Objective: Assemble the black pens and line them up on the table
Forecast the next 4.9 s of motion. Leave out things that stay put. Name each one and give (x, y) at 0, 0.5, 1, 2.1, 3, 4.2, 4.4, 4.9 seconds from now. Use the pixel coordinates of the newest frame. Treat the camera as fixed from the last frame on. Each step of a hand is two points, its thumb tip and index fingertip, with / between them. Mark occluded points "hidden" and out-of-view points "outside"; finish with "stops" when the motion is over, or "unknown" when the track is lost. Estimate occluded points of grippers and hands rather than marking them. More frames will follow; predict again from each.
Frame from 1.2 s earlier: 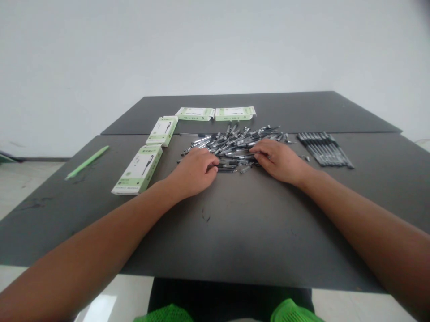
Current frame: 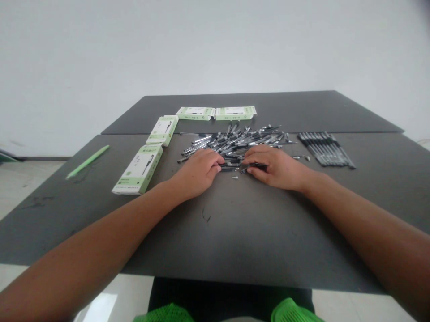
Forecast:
black pen barrel: hidden (228, 161) (221, 163) (215, 163) (220, 161) (222, 162) (224, 166) (225, 167)
thin pen ink refill: hidden hidden hidden hidden (239, 162) (246, 153) (253, 146) (260, 140)
left hand: (220, 168)/(224, 167) (221, 164)/(227, 164) (220, 172)/(221, 168) (211, 173)/(209, 174) (218, 171)/(220, 169) (229, 166)/(217, 175) (231, 172)/(218, 180) (231, 173)/(219, 181)
right hand: (250, 170)/(241, 169) (250, 170)/(241, 169) (249, 172)/(240, 171) (248, 174)/(240, 173) (244, 173)/(236, 165) (256, 141)/(262, 152) (260, 137)/(267, 151) (267, 131)/(274, 147)

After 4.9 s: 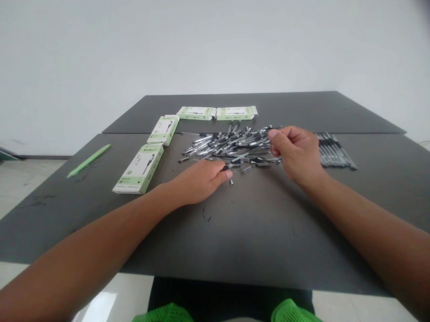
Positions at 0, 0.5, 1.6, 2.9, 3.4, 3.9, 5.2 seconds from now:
thin pen ink refill: (262, 140) (260, 143) (253, 154) (252, 157) (252, 156) (252, 156) (247, 161)
right hand: (269, 131)/(275, 147) (267, 134)/(274, 149) (258, 141)/(269, 154) (252, 147)/(265, 158) (255, 145)/(261, 157) (260, 142)/(258, 153) (252, 158)/(254, 154)

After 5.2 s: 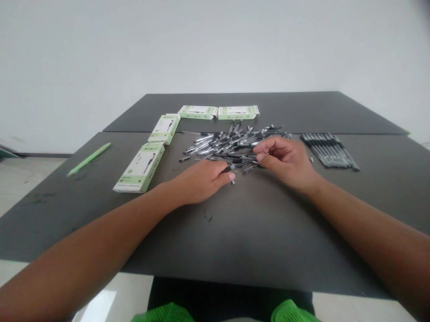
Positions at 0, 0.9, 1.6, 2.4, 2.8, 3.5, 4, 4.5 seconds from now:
left hand: (234, 176)/(222, 181) (225, 169)/(223, 176) (225, 168)/(221, 177) (226, 168)/(221, 177) (223, 167)/(217, 175) stops
right hand: (254, 158)/(256, 154) (257, 156)/(257, 150) (256, 156)/(258, 153) (253, 166)/(250, 166) (254, 167)/(249, 166) (254, 169)/(249, 169) (249, 177)/(242, 179) (242, 189)/(231, 192)

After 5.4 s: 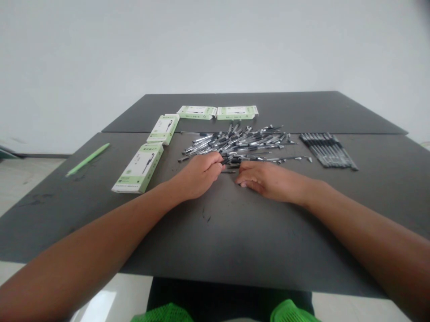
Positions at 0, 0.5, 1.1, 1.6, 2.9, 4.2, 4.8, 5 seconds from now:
black pen barrel: (225, 162) (225, 162) (225, 162) (227, 164) (228, 169) (232, 171) stops
small silver pen tip: (240, 183) (240, 183) (241, 175) (240, 166) (241, 167) (240, 169) (239, 173) (239, 174)
left hand: (222, 165)/(215, 175) (223, 166)/(216, 175) (223, 166)/(216, 176) (225, 168)/(219, 177) (225, 172)/(224, 180) (230, 175)/(229, 176) (231, 176)/(229, 181) (231, 176)/(228, 182)
right hand: (242, 183)/(243, 193) (243, 183)/(241, 189) (245, 179)/(245, 181) (242, 171)/(238, 166) (243, 170)/(240, 166) (240, 171)/(243, 173) (240, 176)/(242, 177) (240, 176)/(242, 178)

